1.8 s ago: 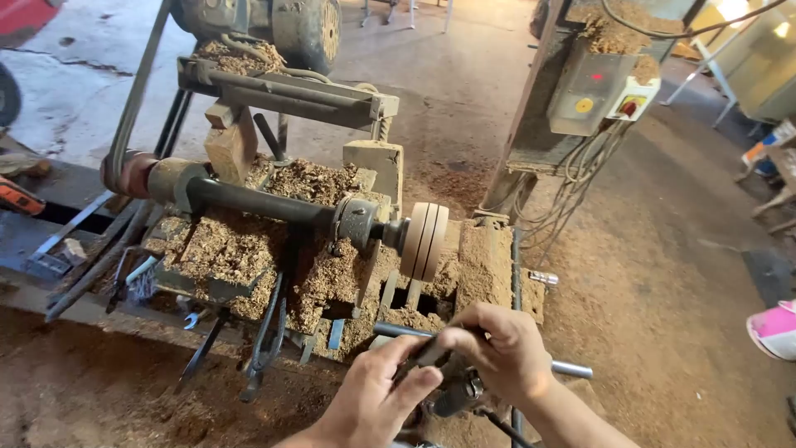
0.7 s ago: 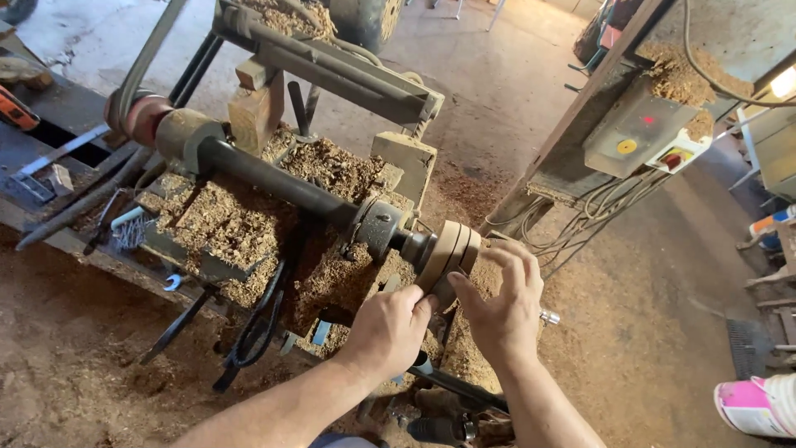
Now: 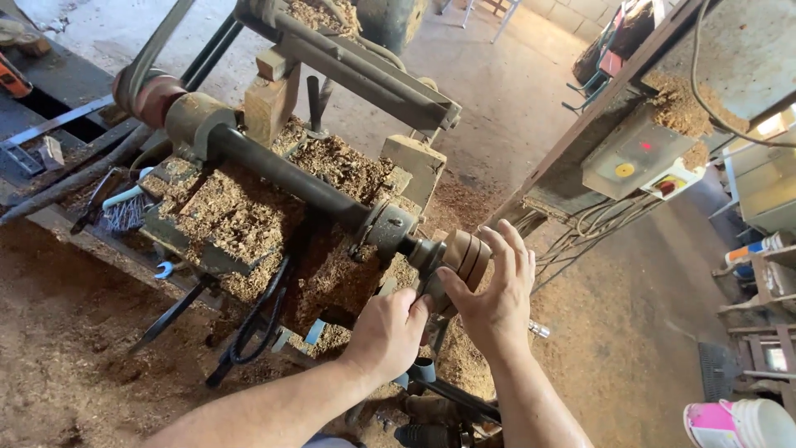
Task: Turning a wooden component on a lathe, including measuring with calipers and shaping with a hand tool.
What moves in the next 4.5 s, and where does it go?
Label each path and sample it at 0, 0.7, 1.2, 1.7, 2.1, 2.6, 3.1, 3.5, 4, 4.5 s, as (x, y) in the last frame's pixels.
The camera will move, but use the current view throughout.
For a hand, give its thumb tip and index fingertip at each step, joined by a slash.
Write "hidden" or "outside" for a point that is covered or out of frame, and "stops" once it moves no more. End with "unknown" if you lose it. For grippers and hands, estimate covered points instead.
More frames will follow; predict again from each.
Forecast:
folded grey-blue sandpaper strip: (434, 289) (468, 301) (472, 305) (462, 303) (458, 300) (453, 298) (458, 299) (444, 298) (433, 291) (467, 297)
left hand: (428, 303)/(423, 324) (457, 314)/(443, 338) (462, 318)/(447, 341) (451, 312)/(439, 336) (443, 303)/(441, 320) (436, 307)/(434, 302) (438, 310)/(452, 286) (429, 320)/(438, 308) (416, 315)/(436, 285) (446, 332)/(462, 287)
right hand: (445, 273)/(481, 231) (483, 285)/(515, 244) (485, 286)/(516, 245) (477, 279)/(509, 240) (467, 281)/(483, 253) (456, 284)/(483, 279) (470, 279)/(486, 276) (453, 277)/(469, 274) (441, 269)/(455, 268) (492, 273)/(494, 274)

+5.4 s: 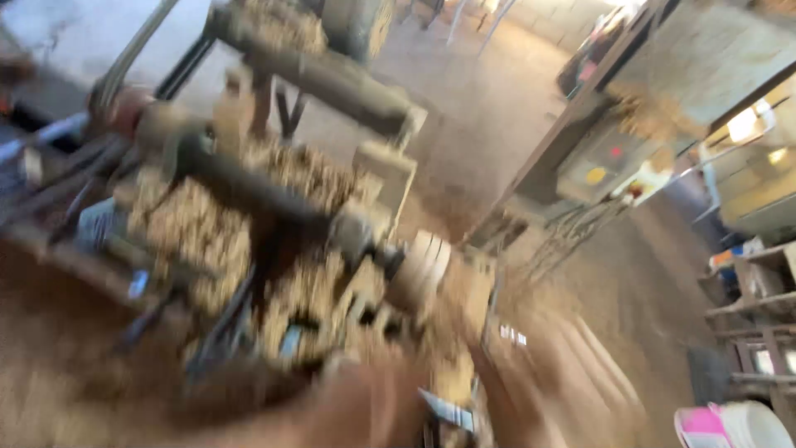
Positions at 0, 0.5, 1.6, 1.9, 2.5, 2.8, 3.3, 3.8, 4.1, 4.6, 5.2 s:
folded grey-blue sandpaper strip: (427, 331) (434, 346) (407, 315) (420, 316) (412, 311) (399, 308) (387, 306) (407, 311) (403, 305) (422, 309) (425, 314)
left hand: (408, 333)/(431, 294) (411, 380)/(446, 321) (395, 340)/(409, 311) (405, 345)/(413, 333) (397, 342)/(413, 306) (391, 337)/(400, 302) (379, 339)/(390, 300) (387, 340)/(408, 307) (386, 339)/(401, 293) (391, 344)/(417, 323) (405, 345)/(419, 325)
right hand: (430, 269)/(455, 270) (449, 319)/(466, 319) (415, 289)/(423, 283) (428, 297)/(441, 292) (418, 288)/(428, 282) (401, 284)/(413, 280) (391, 283)/(406, 283) (414, 285)/(429, 287) (404, 280)/(421, 280) (429, 294)/(443, 292) (435, 297)/(447, 291)

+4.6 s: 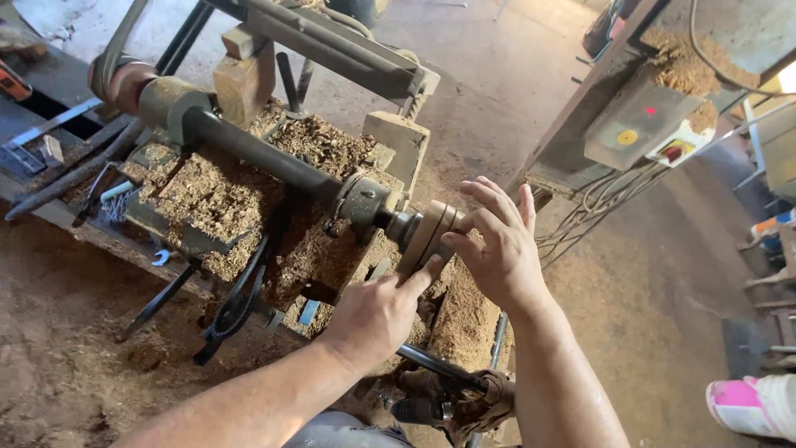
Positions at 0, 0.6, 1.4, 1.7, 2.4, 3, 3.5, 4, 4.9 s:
folded grey-blue sandpaper strip: (438, 255) (441, 261) (432, 258) (429, 271) (438, 270) (415, 262) (401, 255) (420, 264) (451, 297)
left hand: (405, 292)/(433, 270) (419, 294)/(434, 273) (414, 290)/(422, 248) (424, 279)/(415, 288) (435, 281)/(431, 301) (411, 270)/(414, 293) (399, 264)/(406, 282) (417, 280)/(416, 296) (445, 310)/(431, 324)
right hand: (445, 238)/(461, 236) (452, 241)/(466, 235) (444, 236)/(452, 205) (451, 266)/(457, 252) (442, 249)/(455, 208) (413, 239)/(431, 198) (399, 234)/(418, 192) (418, 241)/(442, 198) (460, 280)/(459, 285)

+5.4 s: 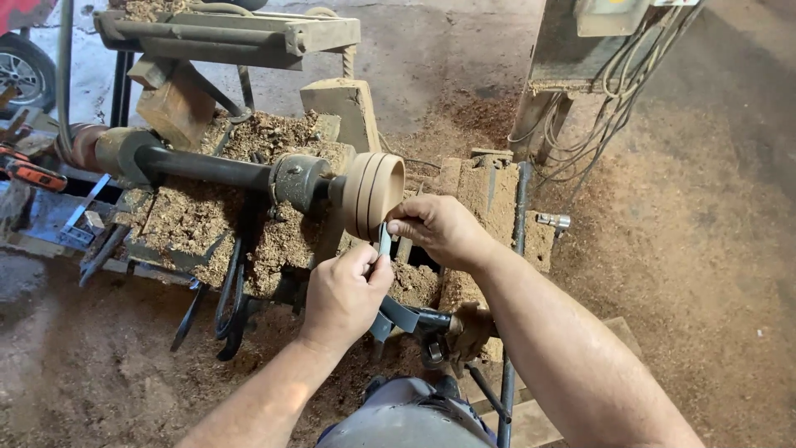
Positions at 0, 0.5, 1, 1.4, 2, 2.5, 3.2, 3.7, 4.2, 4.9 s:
right hand: (389, 226)/(388, 225) (387, 232)/(387, 230) (387, 231)/(391, 233) (388, 233)/(396, 238) (391, 240)/(395, 232) (390, 244)/(396, 227) (392, 243)/(397, 230) (393, 235)/(397, 222) (398, 240)/(403, 228) (385, 228)/(408, 225)

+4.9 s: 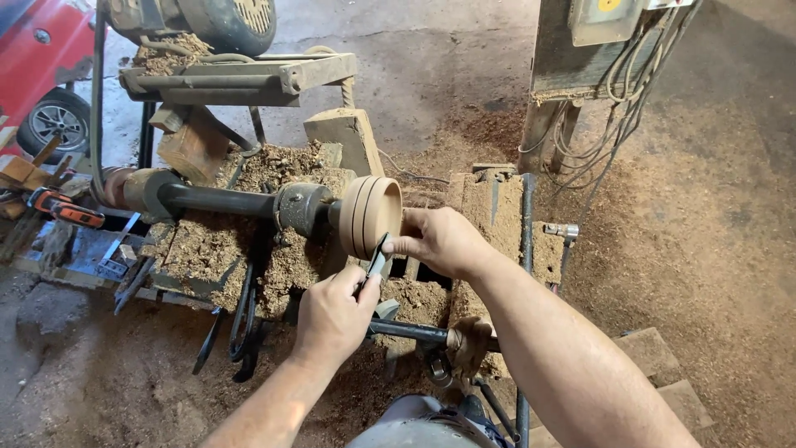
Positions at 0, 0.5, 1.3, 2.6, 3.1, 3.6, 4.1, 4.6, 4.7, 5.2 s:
folded grey-blue sandpaper strip: (377, 260) (379, 249) (379, 251) (371, 243) (359, 239) (344, 238) (323, 243) (309, 244) (309, 243) (330, 238)
left hand: (378, 277)/(367, 289) (381, 267)/(370, 275) (381, 267)/(372, 278) (369, 263)/(365, 276) (357, 260)/(355, 280) (342, 260)/(345, 283) (322, 262)/(332, 279) (307, 254)/(320, 264) (308, 252)/(321, 266) (329, 253)/(337, 266)
right hand: (375, 246)/(400, 241) (377, 249)/(391, 255) (381, 254)/(387, 256) (373, 243)/(382, 251) (359, 237)/(388, 212) (342, 237)/(374, 203) (316, 240)/(347, 188) (301, 229)/(325, 184) (299, 227)/(325, 182) (325, 227)/(346, 184)

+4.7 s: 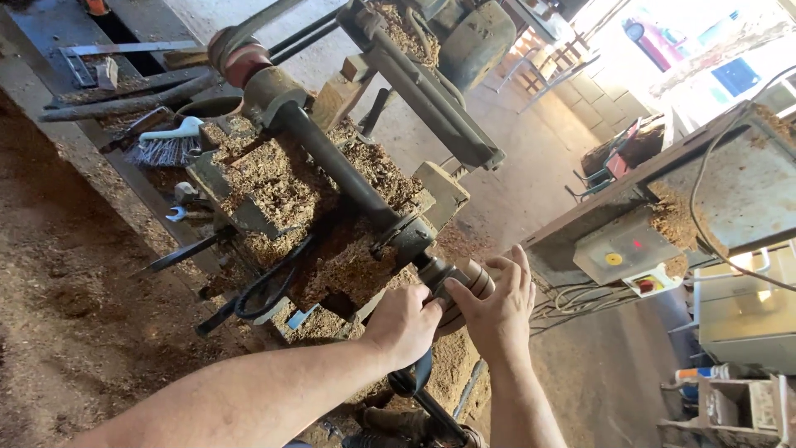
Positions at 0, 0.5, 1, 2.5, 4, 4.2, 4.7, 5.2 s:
folded grey-blue sandpaper strip: (440, 296) (458, 306) (470, 315) (445, 296) (465, 315) (466, 318) (467, 309) (297, 392)
left hand: (439, 304)/(435, 321) (450, 317)/(444, 330) (456, 327)/(444, 341) (444, 309)/(439, 327) (450, 321)/(441, 329) (452, 324)/(440, 340) (462, 326)/(447, 347) (285, 407)/(275, 431)
right hand: (452, 282)/(488, 263) (466, 297)/(499, 278) (478, 309)/(509, 296) (447, 285)/(491, 274) (474, 304)/(509, 305) (478, 309)/(512, 312) (485, 395)/(497, 395) (500, 408)/(501, 415)

